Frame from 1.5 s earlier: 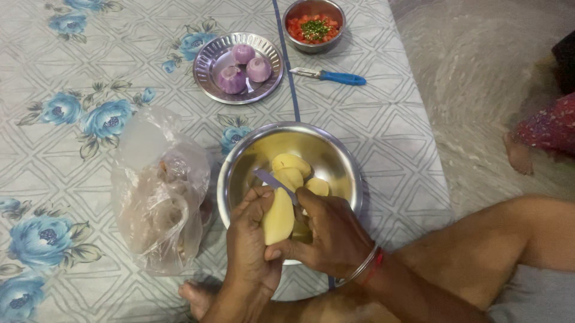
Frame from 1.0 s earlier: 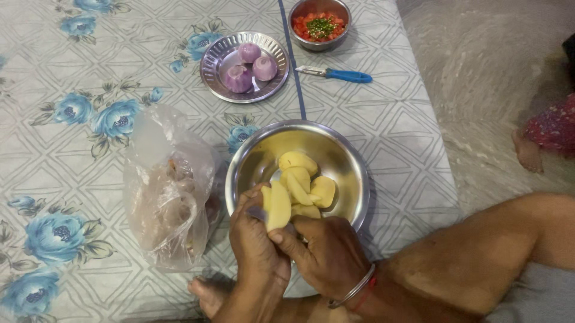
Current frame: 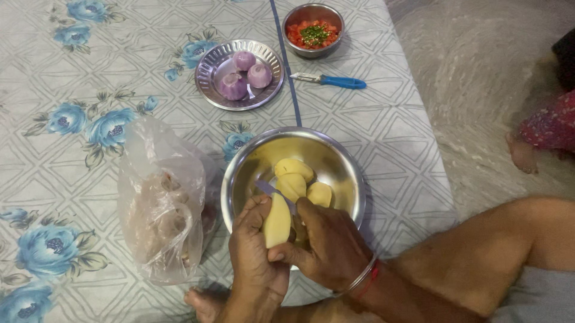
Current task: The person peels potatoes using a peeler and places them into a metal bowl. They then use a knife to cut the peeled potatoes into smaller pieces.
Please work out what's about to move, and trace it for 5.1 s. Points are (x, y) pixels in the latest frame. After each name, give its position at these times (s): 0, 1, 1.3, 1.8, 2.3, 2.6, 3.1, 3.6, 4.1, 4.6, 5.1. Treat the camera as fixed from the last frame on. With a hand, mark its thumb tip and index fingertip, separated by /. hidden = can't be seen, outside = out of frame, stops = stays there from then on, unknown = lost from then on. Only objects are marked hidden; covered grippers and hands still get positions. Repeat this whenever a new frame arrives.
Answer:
small knife with yellow handle: (289, 204) hidden hidden (301, 207) (300, 196) (299, 191) (296, 203) (291, 226) (300, 230) (316, 174) (311, 179)
large peeled potato piece: (278, 221) (268, 212) (273, 208) (269, 215) (284, 214) (284, 215) (285, 212) (288, 208) (280, 192) (278, 205) (283, 211)
left hand: (262, 201)/(268, 198) (222, 194)/(269, 194) (244, 182)/(274, 196) (255, 185)/(278, 183) (279, 201)/(300, 194) (278, 199)/(302, 191) (280, 199)/(304, 193) (253, 196)/(287, 176) (277, 207)/(275, 186) (273, 215)/(275, 196) (280, 217)/(284, 204)
right hand: (268, 260)/(299, 229) (278, 232)/(276, 250) (283, 228)/(279, 248) (279, 253)/(304, 240) (278, 246)/(299, 203) (280, 244)/(297, 186) (281, 238)/(294, 181) (273, 235)/(292, 223) (288, 241)/(305, 233) (296, 197)/(297, 195) (295, 213)/(294, 200)

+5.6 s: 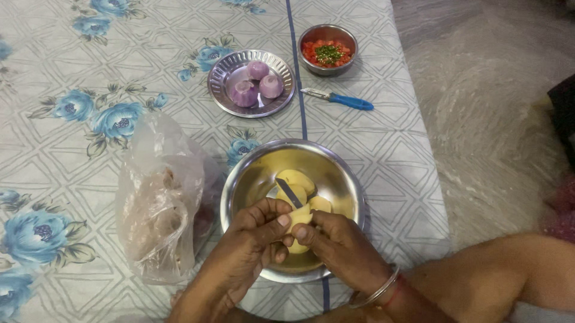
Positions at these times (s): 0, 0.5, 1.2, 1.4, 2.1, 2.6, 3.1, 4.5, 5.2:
small knife with yellow handle: (297, 204) (298, 204) (297, 208) (312, 210) (292, 206) (310, 208) (288, 207) (309, 221) (311, 203)
large peeled potato piece: (297, 219) (294, 216) (283, 217) (288, 211) (302, 213) (302, 215) (302, 214) hidden hidden
left hand: (287, 217)/(290, 212) (288, 212)/(293, 210) (291, 207)/(289, 206) (281, 204)/(285, 205) (290, 214)/(292, 216) (290, 210)/(289, 212) (292, 215)/(288, 214) (286, 232)/(283, 223) (284, 213)/(292, 203)
right hand: (297, 228)/(295, 240) (301, 219)/(313, 250) (305, 215)/(317, 257) (300, 227)/(317, 242) (299, 223)/(308, 257) (296, 229)/(317, 235) (301, 222)/(300, 249) (311, 246)/(319, 222) (301, 234)/(314, 231)

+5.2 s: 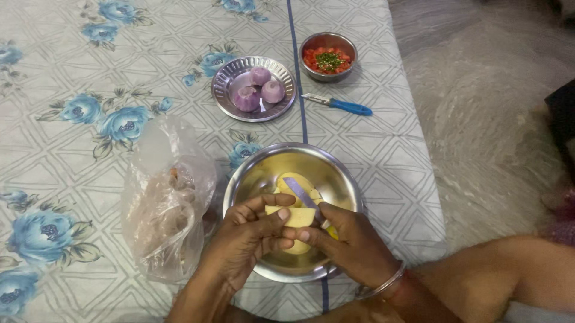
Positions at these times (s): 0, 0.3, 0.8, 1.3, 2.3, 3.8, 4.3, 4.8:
small knife with yellow handle: (310, 204) (309, 207) (307, 210) (306, 210) (304, 210) (330, 206) (324, 208) (320, 203)
peeled potato slice: (292, 216) (299, 220) (288, 211) (301, 223) (305, 224) hidden hidden hidden
peeled potato slice: hidden hidden hidden hidden hidden (277, 222) (280, 224) (298, 219)
left hand: (284, 212)/(292, 203) (288, 213)/(297, 209) (283, 208)/(290, 198) (289, 218)/(297, 216) (289, 222)/(296, 218) (267, 207)/(270, 198) (276, 234)/(271, 219) (294, 219)/(301, 207)
right hand: (300, 233)/(313, 231) (303, 232)/(307, 226) (306, 220)/(314, 250) (298, 238)/(312, 237) (301, 238)/(311, 240) (319, 223)/(340, 233) (311, 226)/(333, 229) (311, 224)/(315, 226)

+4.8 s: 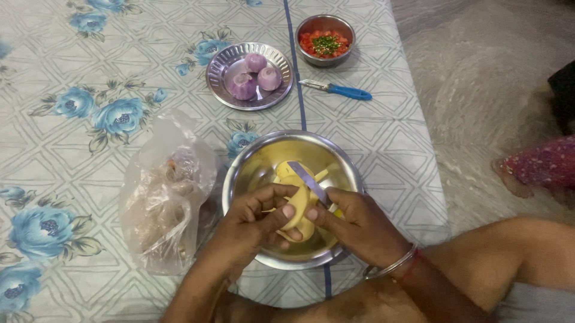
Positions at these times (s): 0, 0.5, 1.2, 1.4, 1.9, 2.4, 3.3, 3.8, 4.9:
small knife with yellow handle: (318, 191) (302, 201) (308, 202) (305, 202) (303, 195) (300, 195) (336, 181) (331, 188) (311, 201)
left hand: (292, 208)/(299, 195) (291, 213)/(298, 213) (288, 209)/(293, 198) (291, 211)/(292, 203) (286, 203)/(288, 197) (289, 203)/(291, 202) (270, 195)/(275, 178) (270, 219)/(267, 212) (283, 207)/(292, 197)
right hand: (309, 212)/(314, 214) (304, 224)/(297, 225) (298, 224)/(297, 218) (299, 223)/(302, 227) (306, 208)/(311, 237) (299, 221)/(304, 227) (324, 197)/(332, 208) (317, 209)/(334, 214) (310, 210)/(313, 238)

